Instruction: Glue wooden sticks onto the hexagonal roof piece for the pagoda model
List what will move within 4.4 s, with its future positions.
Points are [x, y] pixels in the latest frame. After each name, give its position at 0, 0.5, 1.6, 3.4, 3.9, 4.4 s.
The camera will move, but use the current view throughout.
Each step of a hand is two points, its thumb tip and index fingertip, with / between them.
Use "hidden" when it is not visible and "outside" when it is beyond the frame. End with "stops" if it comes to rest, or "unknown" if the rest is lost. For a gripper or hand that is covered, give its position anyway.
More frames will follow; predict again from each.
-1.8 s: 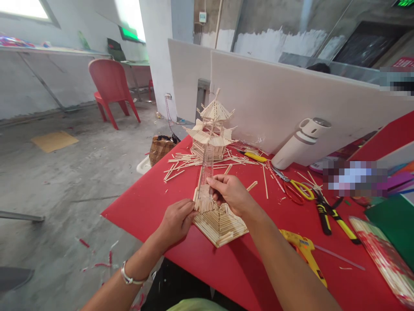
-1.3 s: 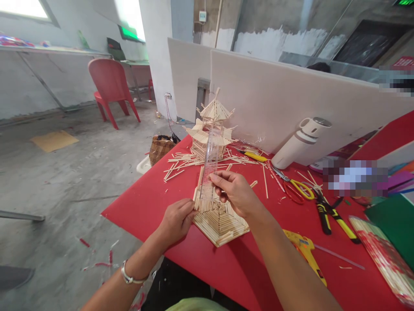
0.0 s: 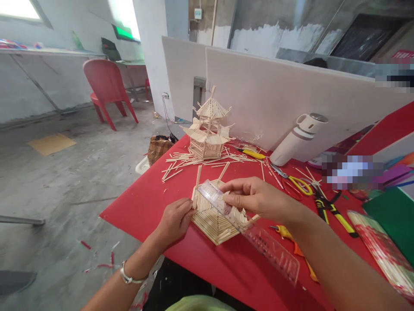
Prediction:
clear plastic ruler: [246, 229] [246, 234] [240, 230] [279, 184] [265, 194] [267, 193]
right hand: [222, 200]/[214, 193] [219, 207]/[217, 206] [217, 206]/[215, 205] [263, 165]/[260, 164] [262, 172]/[260, 167] [238, 196]/[214, 193]

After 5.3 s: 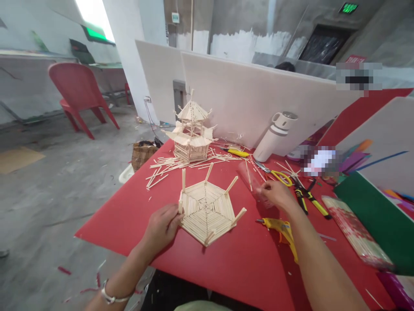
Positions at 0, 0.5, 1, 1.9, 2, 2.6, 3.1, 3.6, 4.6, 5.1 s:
clear plastic ruler: [237, 185] [230, 182] [214, 195] [211, 197] [210, 197] [211, 197] [210, 196] [211, 196] [210, 196] [227, 188]

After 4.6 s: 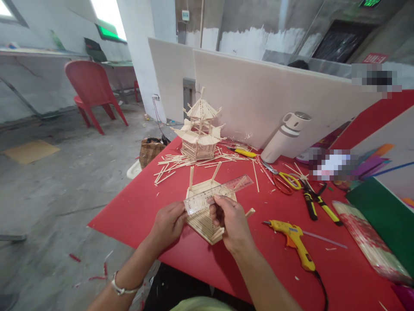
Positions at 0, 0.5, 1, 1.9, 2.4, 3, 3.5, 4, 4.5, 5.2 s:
clear plastic ruler: [218, 194] [237, 187] [247, 189] [258, 191] stops
right hand: [214, 195]/[210, 203] [237, 191]/[230, 200] unknown

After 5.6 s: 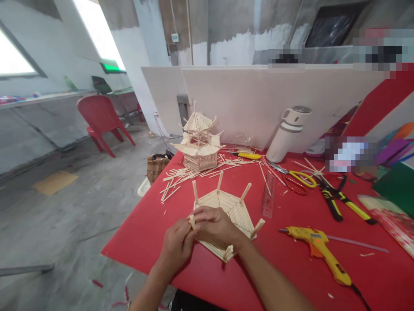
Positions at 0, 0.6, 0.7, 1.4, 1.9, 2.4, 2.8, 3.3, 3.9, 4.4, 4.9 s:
left hand: [194, 230]/[197, 233] [194, 230]/[199, 227] [194, 230]/[199, 227] [194, 230]/[199, 229] [194, 230]/[199, 229] [194, 230]/[199, 227] [194, 231]/[199, 226] [195, 233]/[198, 221] [179, 224]/[189, 221] [173, 218]/[184, 222] [179, 221]/[178, 216]
right hand: [194, 229]/[190, 224] [194, 228]/[191, 222] [194, 229]/[190, 223] [195, 229]/[190, 223] [195, 229]/[191, 223] [195, 229]/[191, 223] [195, 229]/[192, 223] [195, 230]/[190, 221] [229, 212]/[215, 197] [271, 276]/[265, 252] [260, 245]/[259, 227]

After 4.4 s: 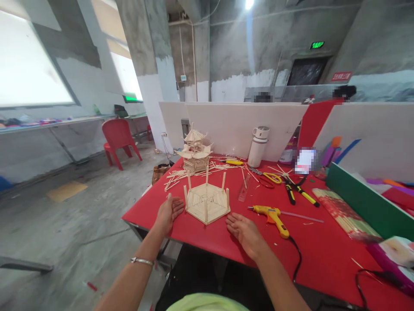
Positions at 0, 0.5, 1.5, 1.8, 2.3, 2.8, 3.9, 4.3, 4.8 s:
left hand: [172, 193]/[179, 199] [176, 198]/[176, 195] [175, 200]/[173, 191] [173, 202]/[171, 195] [174, 201]/[170, 196] [173, 200]/[170, 196] [171, 201]/[170, 196] stops
right hand: [231, 225]/[231, 215] [229, 212]/[231, 203] [222, 202]/[221, 191] [221, 202]/[220, 190] [219, 201]/[217, 186] [219, 202]/[218, 186] [219, 202]/[220, 186] [217, 200]/[217, 198] [220, 201]/[219, 203]

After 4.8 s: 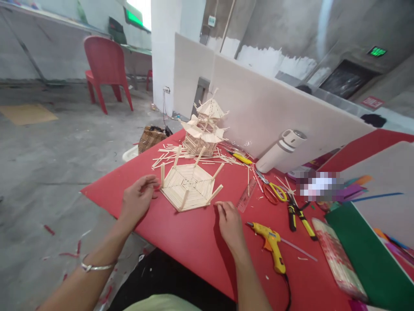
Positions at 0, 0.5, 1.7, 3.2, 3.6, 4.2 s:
left hand: [154, 185]/[156, 178] [136, 186]/[138, 177] [160, 195]/[165, 195] [122, 174]/[130, 169] [142, 173]/[148, 168] [160, 182]/[167, 165]
right hand: [220, 206]/[215, 206] [141, 309]/[156, 251] [166, 249]/[183, 220] [104, 223]/[121, 197] [108, 267]/[110, 248] [219, 194]/[225, 180]

